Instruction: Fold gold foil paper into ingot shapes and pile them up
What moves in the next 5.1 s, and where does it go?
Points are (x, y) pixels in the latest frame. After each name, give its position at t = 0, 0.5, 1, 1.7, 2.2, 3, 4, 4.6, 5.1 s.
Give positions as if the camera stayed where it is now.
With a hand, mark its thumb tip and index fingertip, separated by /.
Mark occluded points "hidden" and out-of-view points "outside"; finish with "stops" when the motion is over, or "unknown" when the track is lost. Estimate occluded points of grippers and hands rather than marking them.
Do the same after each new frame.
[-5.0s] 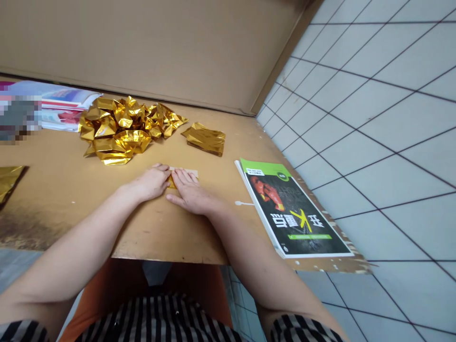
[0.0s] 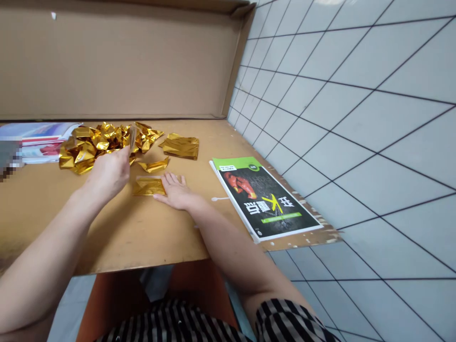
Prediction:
gold foil sheet with pale backing: (152, 186) (151, 188) (149, 189) (145, 180) (152, 177) stops
bunch of flat gold foil sheets: (133, 141) (186, 130) (182, 144) stops
gold foil ingot: (153, 165) (153, 165) (156, 162) (103, 170) stops
left hand: (123, 160)/(129, 159) (187, 140)/(190, 136) (157, 166)/(158, 166) (133, 172)/(144, 169) (154, 186)/(156, 177) (143, 182)/(147, 178) (138, 182)/(140, 163) (134, 182)/(142, 177) (130, 187)/(141, 184)
right hand: (149, 194)/(158, 176) (152, 198)/(153, 178) (145, 195)/(155, 177) (140, 184)/(148, 169) (149, 191)/(150, 176) (159, 184)/(161, 174) (169, 180)/(164, 170) (172, 180)/(167, 181) (176, 180)/(166, 183)

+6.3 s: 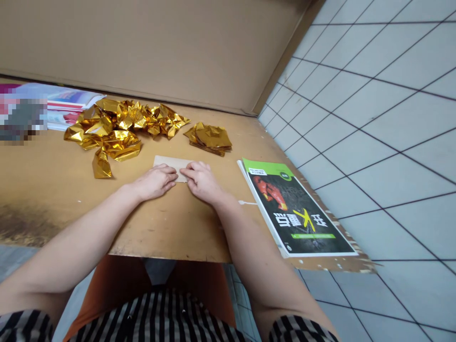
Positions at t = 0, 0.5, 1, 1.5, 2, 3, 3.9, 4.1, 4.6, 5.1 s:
left hand: (175, 182)/(177, 184) (175, 182)/(178, 182) (173, 179)/(174, 181) (168, 175)/(168, 179) (164, 173)/(165, 178) (163, 166)/(160, 171) (155, 166)/(160, 156) (155, 166)/(164, 150) stops
right hand: (187, 177)/(175, 174) (177, 180)/(174, 176) (181, 177)/(179, 178) (192, 175)/(188, 182) (195, 175)/(192, 182) (191, 170)/(193, 178) (192, 170)/(188, 158) (192, 170)/(186, 156) (192, 170)/(186, 155) (192, 169)/(188, 146)

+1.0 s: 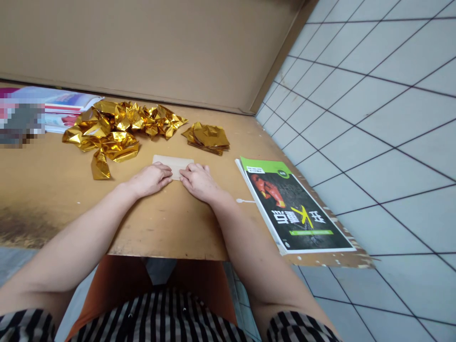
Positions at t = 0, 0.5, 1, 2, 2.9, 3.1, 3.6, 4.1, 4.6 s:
left hand: (172, 179)/(172, 181) (166, 175)/(167, 179) (163, 173)/(163, 178) (162, 167)/(159, 171) (153, 166)/(159, 156) (154, 167)/(163, 150) stops
right hand: (179, 177)/(177, 178) (190, 174)/(186, 182) (193, 174)/(190, 182) (190, 170)/(192, 178) (191, 169)/(187, 158) (190, 170)/(184, 156) (190, 170)/(184, 155) (190, 168)/(186, 146) (190, 169)/(189, 147)

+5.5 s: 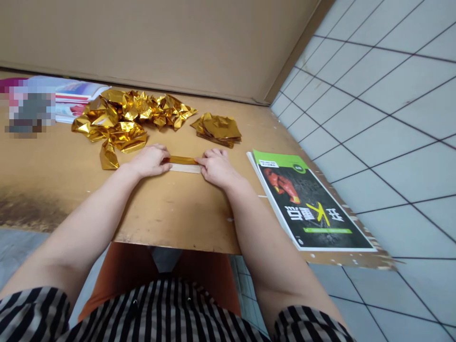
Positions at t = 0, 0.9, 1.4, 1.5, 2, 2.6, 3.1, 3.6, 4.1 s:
gold foil sheet with pale backing: (184, 164) (182, 166) (182, 164) (182, 164) (181, 163) (173, 169) (166, 171) (181, 152) (179, 151)
left hand: (169, 164)/(168, 163) (188, 180)/(186, 159) (180, 176)/(181, 160) (178, 174)/(180, 160) (170, 166)/(171, 160) (171, 160)/(167, 162) (170, 163)/(183, 159) (173, 160)/(179, 159) (179, 167)/(179, 163)
right hand: (201, 164)/(192, 162) (189, 171)/(178, 158) (191, 170)/(184, 162) (191, 169)/(185, 163) (193, 170)/(190, 165) (170, 185)/(175, 177) (182, 172)/(168, 166) (183, 167)/(185, 158) (185, 165)/(189, 159)

